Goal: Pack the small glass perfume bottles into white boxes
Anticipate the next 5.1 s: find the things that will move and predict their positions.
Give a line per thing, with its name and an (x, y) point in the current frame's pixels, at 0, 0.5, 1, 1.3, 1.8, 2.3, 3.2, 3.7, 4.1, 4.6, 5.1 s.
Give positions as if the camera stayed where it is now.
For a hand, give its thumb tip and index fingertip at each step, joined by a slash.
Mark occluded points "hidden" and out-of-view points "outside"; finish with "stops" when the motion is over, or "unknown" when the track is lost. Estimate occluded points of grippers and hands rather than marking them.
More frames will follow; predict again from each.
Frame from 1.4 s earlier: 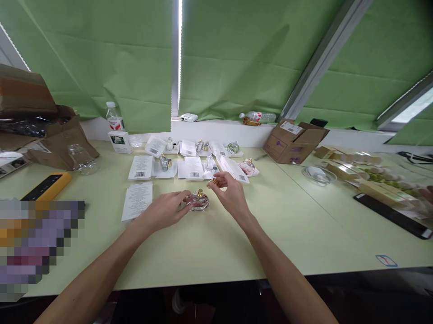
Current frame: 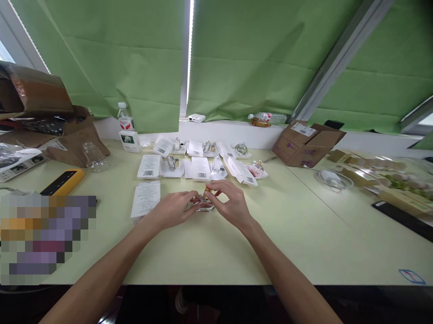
white perfume box: (146, 199) (146, 199) (146, 199) (146, 199) (146, 199) (146, 199) (157, 211) (166, 213) (165, 208) (171, 204) (184, 197)
left hand: (200, 206)/(199, 203) (200, 205)/(199, 204) (200, 206)/(199, 204) (201, 205)/(198, 205) (202, 204)/(198, 205) (187, 188)/(185, 183) (186, 191)/(182, 182) (185, 197)/(175, 181) (178, 200)/(173, 180) (180, 205)/(177, 181) (190, 197)/(182, 172)
right hand: (209, 193)/(206, 188) (209, 193)/(206, 191) (208, 194)/(207, 195) (207, 195)/(207, 196) (207, 197)/(205, 188) (204, 199)/(213, 205) (203, 199)/(215, 205) (203, 204)/(214, 206) (203, 205)/(213, 206) (204, 205)/(213, 205) (202, 203)/(210, 204)

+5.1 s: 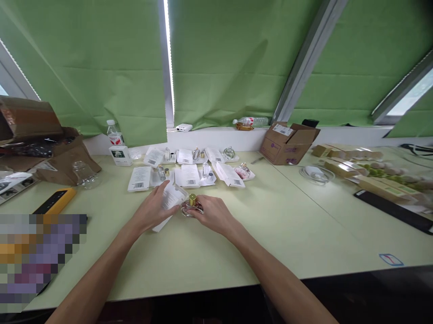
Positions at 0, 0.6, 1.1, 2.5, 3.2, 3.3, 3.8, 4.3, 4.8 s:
small glass perfume bottle: (191, 207) (192, 205) (193, 202) (197, 195) (198, 186) (197, 188) (193, 192) (188, 196) (186, 199)
gold bottle cap: (192, 199) (193, 197) (195, 194) (203, 189) (214, 190) (214, 191) (210, 195) (205, 200) (200, 202)
white perfume box: (170, 205) (172, 199) (173, 198) (172, 203) (175, 194) (177, 194) (179, 196) stops
left hand: (177, 205)/(169, 181) (177, 194)/(165, 173) (173, 193)/(168, 180) (173, 194)/(169, 186) (176, 199)/(177, 199) (177, 201)/(178, 200) (181, 206)/(186, 202) (182, 209)/(188, 206) (180, 208)/(182, 199)
right hand: (189, 210)/(198, 210) (188, 208)/(196, 207) (190, 205)/(199, 206) (196, 197)/(204, 198) (201, 195)/(206, 187) (201, 196)/(205, 186) (197, 201)/(202, 187) (193, 205)/(196, 191) (191, 208)/(192, 194)

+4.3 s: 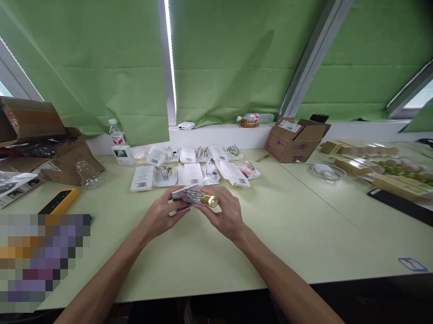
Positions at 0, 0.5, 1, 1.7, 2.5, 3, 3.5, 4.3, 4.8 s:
small glass perfume bottle: (192, 196) (189, 199) (189, 200) (188, 202) stops
gold bottle cap: (210, 201) (205, 203) (205, 202) (201, 204) (196, 209) (197, 209) (198, 206) (199, 204) (194, 205)
left hand: (186, 210)/(192, 207) (183, 208)/(185, 199) (183, 208)/(184, 198) (184, 209)/(182, 197) (183, 209)/(185, 197) (185, 211)/(186, 197) stops
right hand: (197, 205)/(200, 191) (195, 208)/(196, 194) (195, 208)/(195, 193) (194, 209)/(192, 195) stops

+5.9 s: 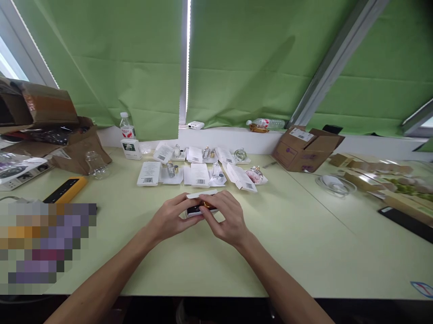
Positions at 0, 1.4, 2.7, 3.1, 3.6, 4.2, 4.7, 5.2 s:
left hand: (199, 217)/(204, 202) (199, 215)/(204, 203) (197, 215)/(203, 204) (197, 216)/(203, 206) (196, 219)/(201, 212) (196, 208)/(198, 206) (193, 202)/(199, 192) (191, 202)/(198, 192)
right hand: (205, 209)/(202, 197) (204, 210)/(203, 213) (204, 209)/(199, 203) (200, 213)/(199, 202) (204, 237)/(198, 208) (213, 207)/(209, 205) (212, 203)/(207, 199) (214, 201)/(213, 207)

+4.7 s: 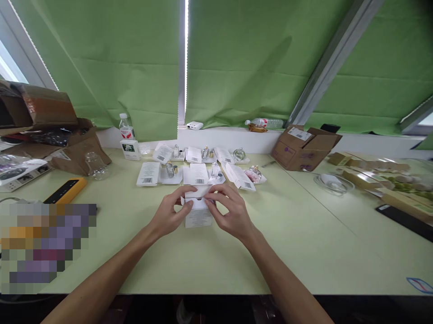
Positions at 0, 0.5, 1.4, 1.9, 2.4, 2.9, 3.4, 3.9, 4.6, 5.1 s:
left hand: (191, 202)/(197, 192) (189, 201)/(196, 191) (192, 196)/(195, 190) (192, 198)/(198, 199) (193, 197)/(197, 198) (192, 197)/(198, 198) (198, 201)/(204, 193) (193, 193)/(200, 198) stops
right hand: (210, 202)/(204, 198) (212, 200)/(211, 206) (212, 196)/(216, 187) (210, 196)/(213, 214) (207, 195)/(212, 210) (207, 196)/(209, 207) (207, 196)/(211, 208) (207, 197)/(207, 208) (206, 199)/(200, 195) (211, 191)/(202, 198)

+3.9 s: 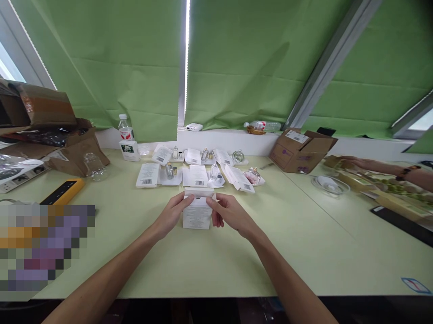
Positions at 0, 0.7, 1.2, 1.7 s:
right hand: (208, 199)/(208, 210) (207, 201)/(201, 197) stops

